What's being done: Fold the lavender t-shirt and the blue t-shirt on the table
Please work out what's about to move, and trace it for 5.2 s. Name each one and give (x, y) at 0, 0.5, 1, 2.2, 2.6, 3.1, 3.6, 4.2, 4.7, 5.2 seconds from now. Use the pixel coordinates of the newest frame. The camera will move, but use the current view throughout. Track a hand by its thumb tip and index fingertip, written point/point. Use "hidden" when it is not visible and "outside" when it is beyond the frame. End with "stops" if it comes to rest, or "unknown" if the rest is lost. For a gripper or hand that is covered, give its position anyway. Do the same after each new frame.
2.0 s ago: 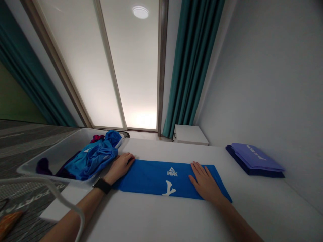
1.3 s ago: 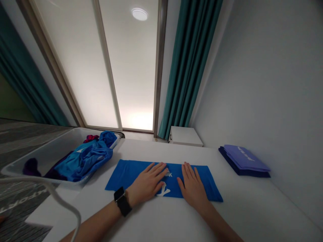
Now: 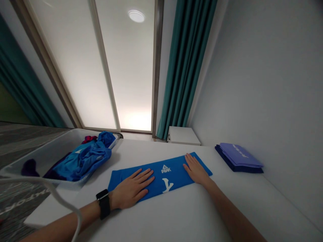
blue t-shirt with white logo: (161, 177) (159, 179) (158, 176) (156, 179) (162, 181) (166, 182) (167, 181) (166, 180) (165, 179) (165, 177)
left hand: (147, 191)/(157, 178) (146, 190)/(158, 178) (153, 194)/(159, 177) (149, 205)/(163, 188) (163, 208)/(169, 188) (173, 211)/(173, 189) (171, 202)/(171, 181) (160, 175)/(162, 163) (158, 189)/(162, 172) (156, 199)/(160, 175)
right hand: (183, 164)/(185, 156) (172, 170)/(179, 161) (169, 163)/(171, 153) (159, 163)/(164, 153) (157, 165)/(158, 155) (160, 165)/(163, 155) (162, 165)/(165, 156) (161, 161)/(164, 153) (162, 182)/(164, 167) (157, 199)/(162, 176)

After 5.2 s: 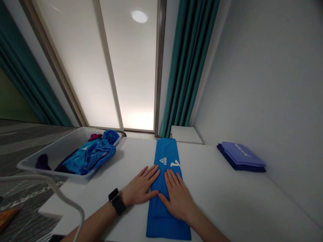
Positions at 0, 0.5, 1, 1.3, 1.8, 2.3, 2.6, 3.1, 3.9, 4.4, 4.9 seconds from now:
blue t-shirt with white logo: (167, 173) (166, 172) (166, 173) (166, 174) (168, 174) (168, 173) (168, 167) (167, 162) (167, 163) (167, 173) (167, 174)
left hand: (158, 194)/(162, 172) (154, 207)/(162, 188) (152, 225)/(151, 221) outside/(147, 230) (160, 198)/(154, 204) (161, 189)/(153, 197) (161, 171)/(155, 179) (162, 157)/(157, 161) (159, 169)/(158, 165) (157, 184)/(157, 179) (156, 173)/(155, 174)
right hand: (159, 194)/(164, 173) (160, 194)/(162, 175) (164, 192)/(162, 176) (164, 193)/(162, 176) (169, 208)/(163, 198) (175, 202)/(173, 205) (173, 181)/(174, 184) (170, 165)/(168, 165) (164, 170)/(167, 165) (164, 184)/(166, 177) (167, 174)/(165, 173)

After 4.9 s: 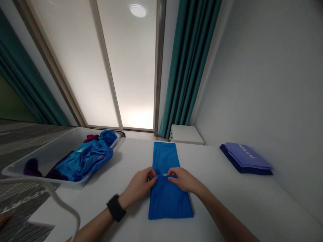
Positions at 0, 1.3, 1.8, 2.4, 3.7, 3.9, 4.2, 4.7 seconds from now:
left hand: (156, 178)/(155, 178) (156, 181)/(158, 182) (159, 180)/(160, 181) (158, 172)/(159, 175) (171, 198)/(174, 178) stops
right hand: (168, 179)/(166, 178) (175, 186)/(174, 186) (174, 183)/(176, 185) (173, 174)/(173, 177) (176, 171)/(175, 172) (187, 171)/(185, 170) (190, 194)/(186, 186) (185, 198)/(182, 188)

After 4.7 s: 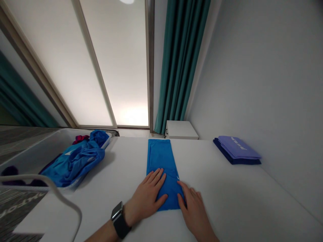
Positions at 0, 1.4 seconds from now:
left hand: (166, 196)/(168, 175) (153, 172)/(151, 172)
right hand: (180, 194)/(177, 184) (171, 169)/(169, 172)

